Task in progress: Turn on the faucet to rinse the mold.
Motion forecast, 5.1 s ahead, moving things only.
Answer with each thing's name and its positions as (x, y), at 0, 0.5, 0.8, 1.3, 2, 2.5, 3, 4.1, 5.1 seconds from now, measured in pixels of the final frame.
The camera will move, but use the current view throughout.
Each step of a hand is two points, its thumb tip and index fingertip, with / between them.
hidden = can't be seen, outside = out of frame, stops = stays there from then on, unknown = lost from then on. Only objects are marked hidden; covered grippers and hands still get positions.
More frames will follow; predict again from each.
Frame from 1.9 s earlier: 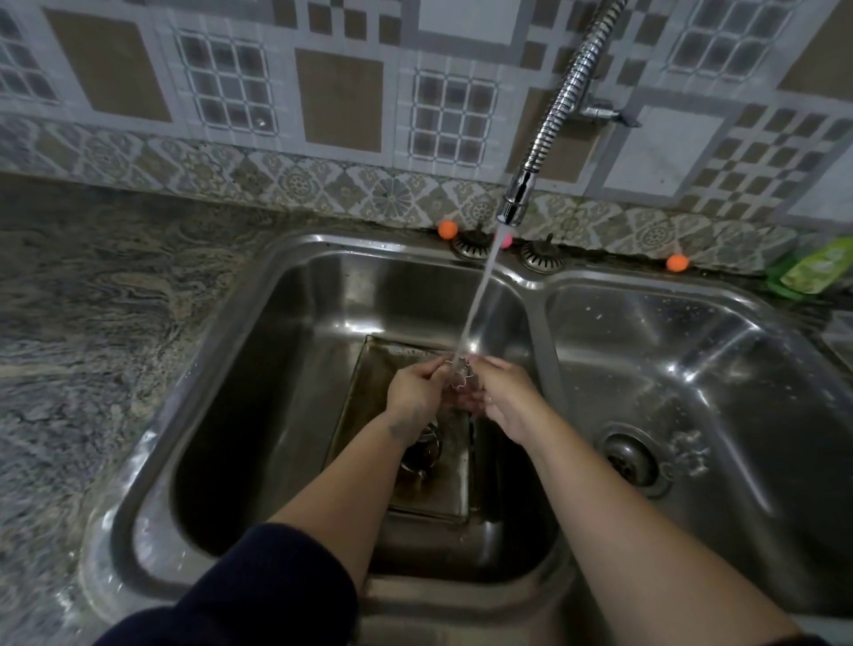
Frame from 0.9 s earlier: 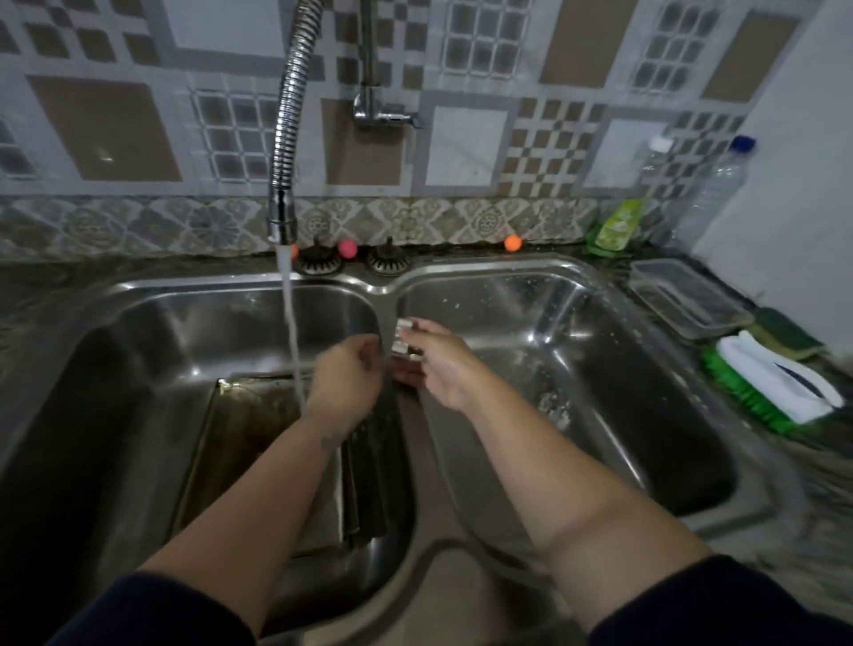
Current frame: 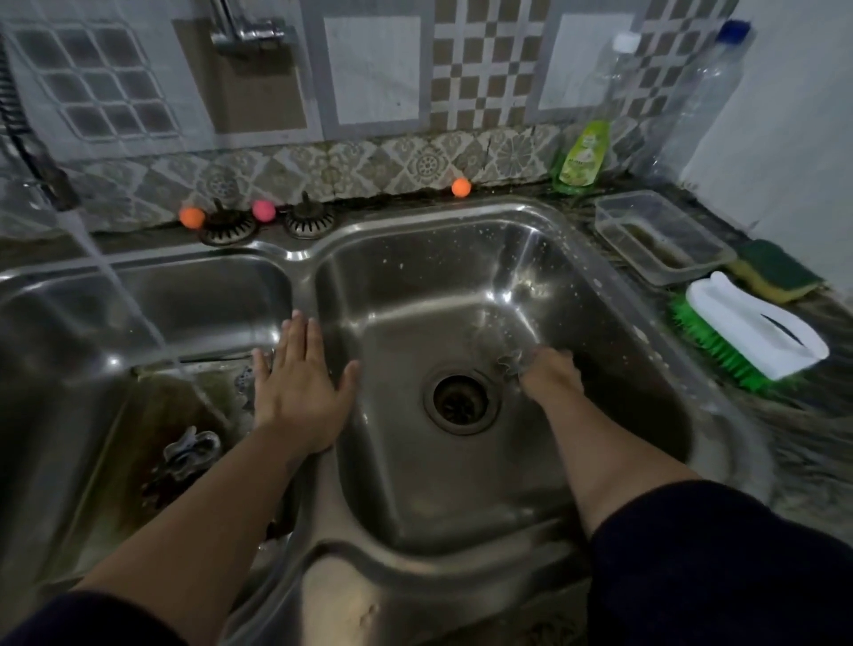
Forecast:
small fluted metal mold: (517, 365) (525, 381) (525, 381) (525, 381) (525, 381) (525, 381) (525, 381) hidden hidden
metal cookie-cutter mold: (247, 386) (247, 386) (237, 370) (216, 387) (199, 391) (225, 383) (152, 385) (534, 380) (531, 385)
left hand: (352, 355)/(306, 311) (308, 367)/(291, 331) (218, 458)/(211, 418) (184, 412)/(201, 393) (162, 392)/(183, 376) (185, 395)/(203, 381) (115, 380)/(136, 361) (356, 367)/(309, 320) (251, 426)/(246, 382)
right hand: (524, 367)/(535, 353) (333, 351)/(321, 329) (225, 409)/(215, 384) (196, 401)/(186, 400) (202, 398)/(196, 389) (216, 394)/(203, 370) (149, 380)/(147, 374) (545, 387)/(560, 390) (247, 387)/(241, 357)

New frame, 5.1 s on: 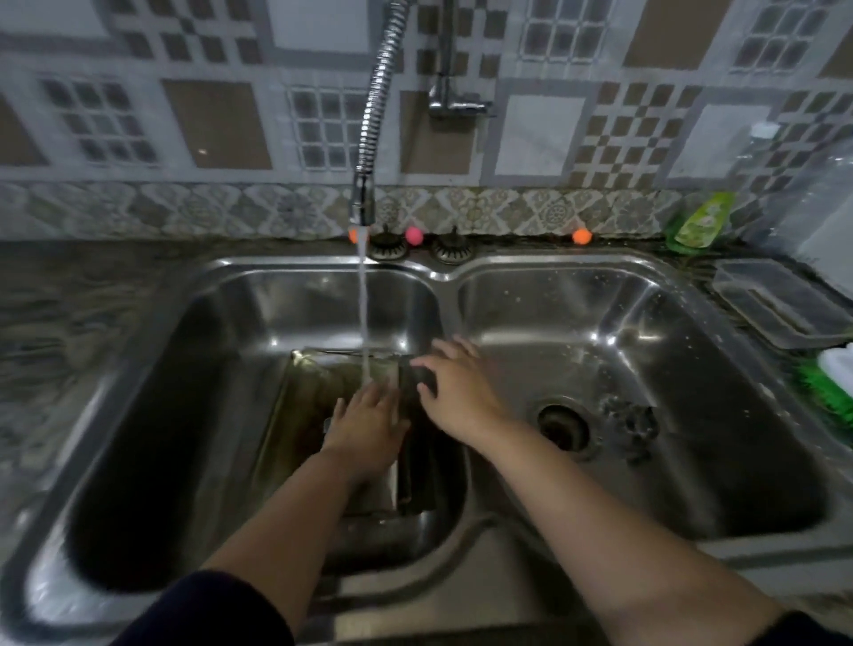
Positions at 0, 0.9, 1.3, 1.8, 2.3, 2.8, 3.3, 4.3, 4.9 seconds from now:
shiny metal ring mold: hidden (368, 378) (369, 373) (361, 371) (358, 380) (461, 350) (649, 400) (649, 409) (649, 409)
left hand: (406, 412)/(398, 376) (348, 376)/(360, 365) (353, 367)/(361, 353) (341, 376)/(344, 354) (339, 379)/(353, 355) (453, 346)/(449, 304) (512, 383)/(465, 337) (437, 391)/(418, 355) (346, 423)/(335, 398)
right hand: (418, 378)/(411, 353) (359, 361)/(356, 351) (382, 373)/(375, 362) (374, 362)/(361, 349) (340, 351)/(346, 359) (457, 333)/(452, 317) (642, 406)/(650, 390) (468, 378)/(474, 334) (372, 415)/(355, 416)

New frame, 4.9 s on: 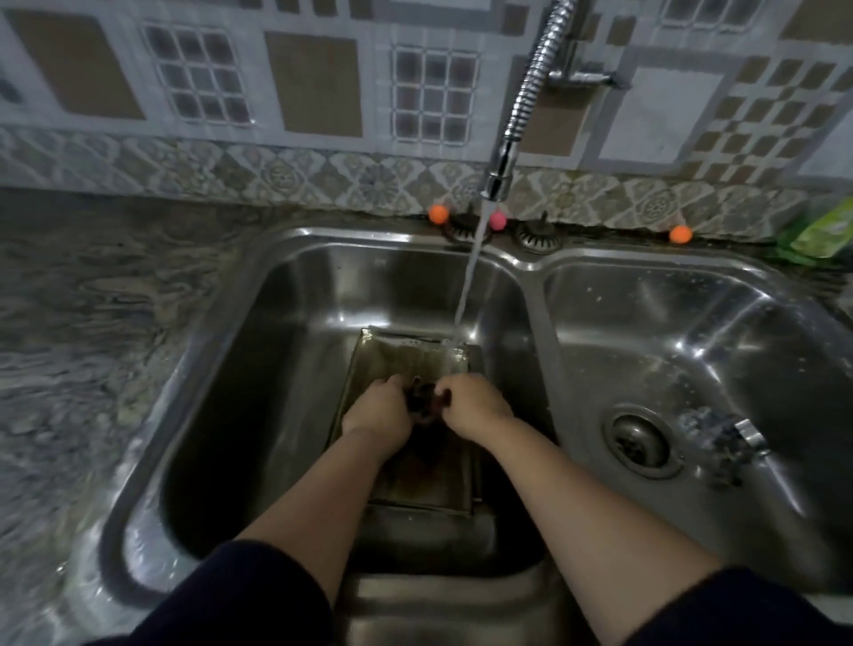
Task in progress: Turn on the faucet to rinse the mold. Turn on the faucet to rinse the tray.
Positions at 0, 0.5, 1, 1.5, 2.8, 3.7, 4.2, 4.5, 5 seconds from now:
shaped metal cookie-cutter mold: (424, 401) (450, 372) (441, 363) (454, 349) (750, 458) stops
stained rectangular metal tray: (407, 424) (407, 424) (407, 424) (407, 424) (407, 424) (403, 420) (399, 395) (414, 404) (451, 386)
left hand: (418, 411)/(406, 384) (442, 366)/(449, 361) (433, 359)/(429, 352) (457, 350)/(441, 323) (594, 388)/(557, 329) (367, 411)/(338, 366) (358, 385)/(353, 364) (373, 377)/(375, 366) (382, 395)/(392, 375)
right hand: (446, 405)/(428, 404) (457, 366)/(453, 352) (443, 369)/(443, 350) (468, 369)/(442, 321) (757, 468)/(772, 437) (417, 423)/(415, 390) (399, 397)/(427, 373) (421, 353)/(442, 340) (510, 351)/(505, 310)

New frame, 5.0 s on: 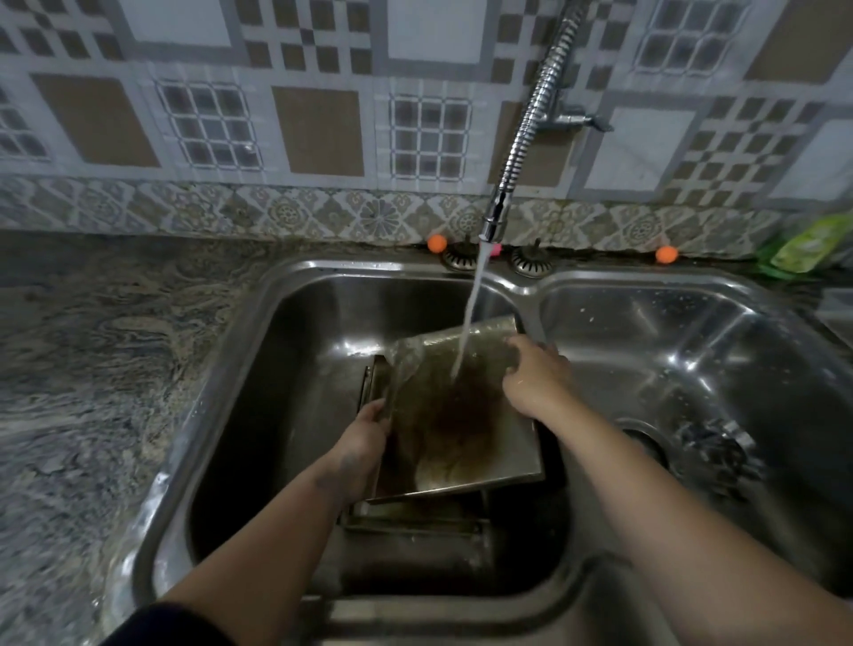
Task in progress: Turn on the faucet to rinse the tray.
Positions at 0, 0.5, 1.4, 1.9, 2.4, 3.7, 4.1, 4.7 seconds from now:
stained rectangular metal tray: (456, 410) (408, 336) (492, 371) (440, 336) (607, 340) (648, 458) (639, 440) (639, 440)
stained rectangular metal tray: (413, 506) (413, 506) (413, 506) (413, 506) (413, 506) (413, 506) (413, 506) (414, 437)
left hand: (391, 421)/(399, 401) (381, 365)/(374, 327) (443, 351)/(426, 330) (409, 341)/(415, 320) (507, 359)/(498, 331) (606, 418)/(561, 361) (607, 417)/(560, 361) (372, 437)/(348, 400)
right hand: (510, 374)/(504, 335) (452, 334)/(445, 317) (536, 300)/(479, 317) (482, 263)/(460, 276) (646, 320)/(625, 265) (636, 491)/(667, 448) (625, 442)/(628, 404) (409, 462)/(409, 422)

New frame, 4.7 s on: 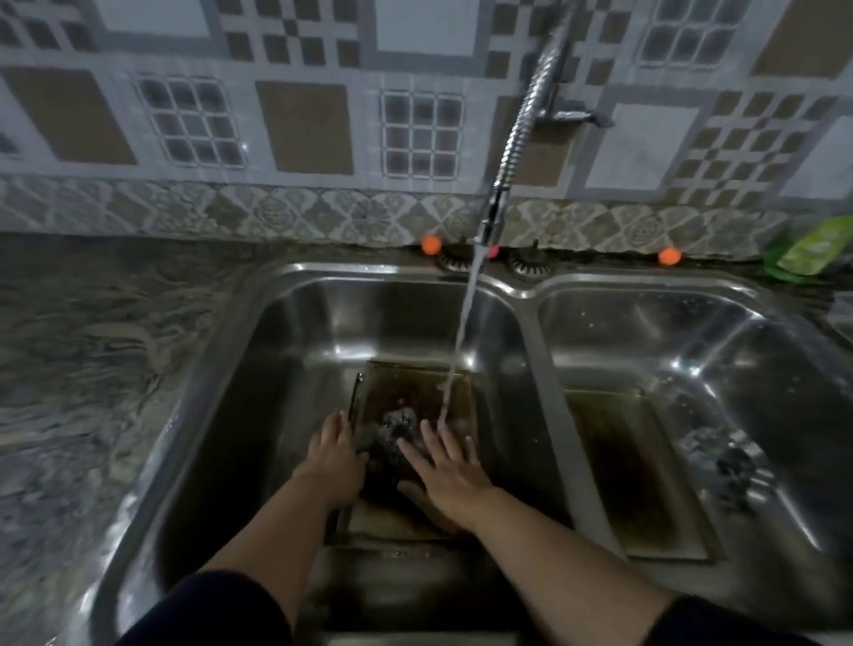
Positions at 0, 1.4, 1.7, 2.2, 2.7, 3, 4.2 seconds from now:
stained rectangular metal tray: (407, 450) (452, 392) (484, 363) (470, 403) (454, 331) (405, 370) (697, 399)
left hand: (363, 448)/(338, 408) (453, 415)/(441, 344) (486, 419)/(479, 349) (434, 303)/(422, 278) (461, 400)/(439, 341) (346, 383)/(362, 359) (615, 414)/(566, 368)
right hand: (402, 476)/(402, 432) (457, 300)/(442, 301) (491, 315)/(472, 306) (504, 330)/(477, 324) (483, 279)/(473, 269) (459, 324)/(450, 307) (761, 371)/(752, 323)

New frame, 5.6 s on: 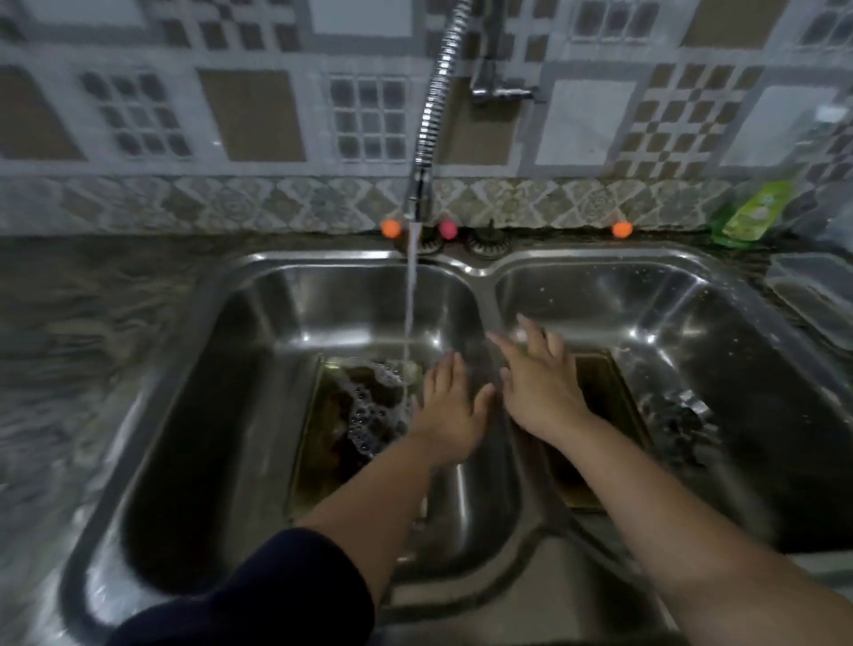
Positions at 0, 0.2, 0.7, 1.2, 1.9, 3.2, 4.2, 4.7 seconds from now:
stained rectangular metal tray: (360, 440) (360, 440) (360, 440) (359, 434) (370, 374) (382, 302) (573, 289) (615, 402)
left hand: (491, 386)/(460, 348) (373, 423)/(344, 379) (307, 443)/(304, 417) (313, 431)/(316, 423) (349, 367)/(345, 319) (385, 372)/(376, 330) (513, 356)/(504, 337) (559, 393)/(518, 343)
right hand: (500, 365)/(489, 320) (406, 411)/(388, 368) (365, 396)/(387, 368) (395, 424)/(395, 392) (385, 304)/(397, 307) (405, 245)/(379, 245) (636, 272)/(641, 229) (666, 396)/(670, 356)

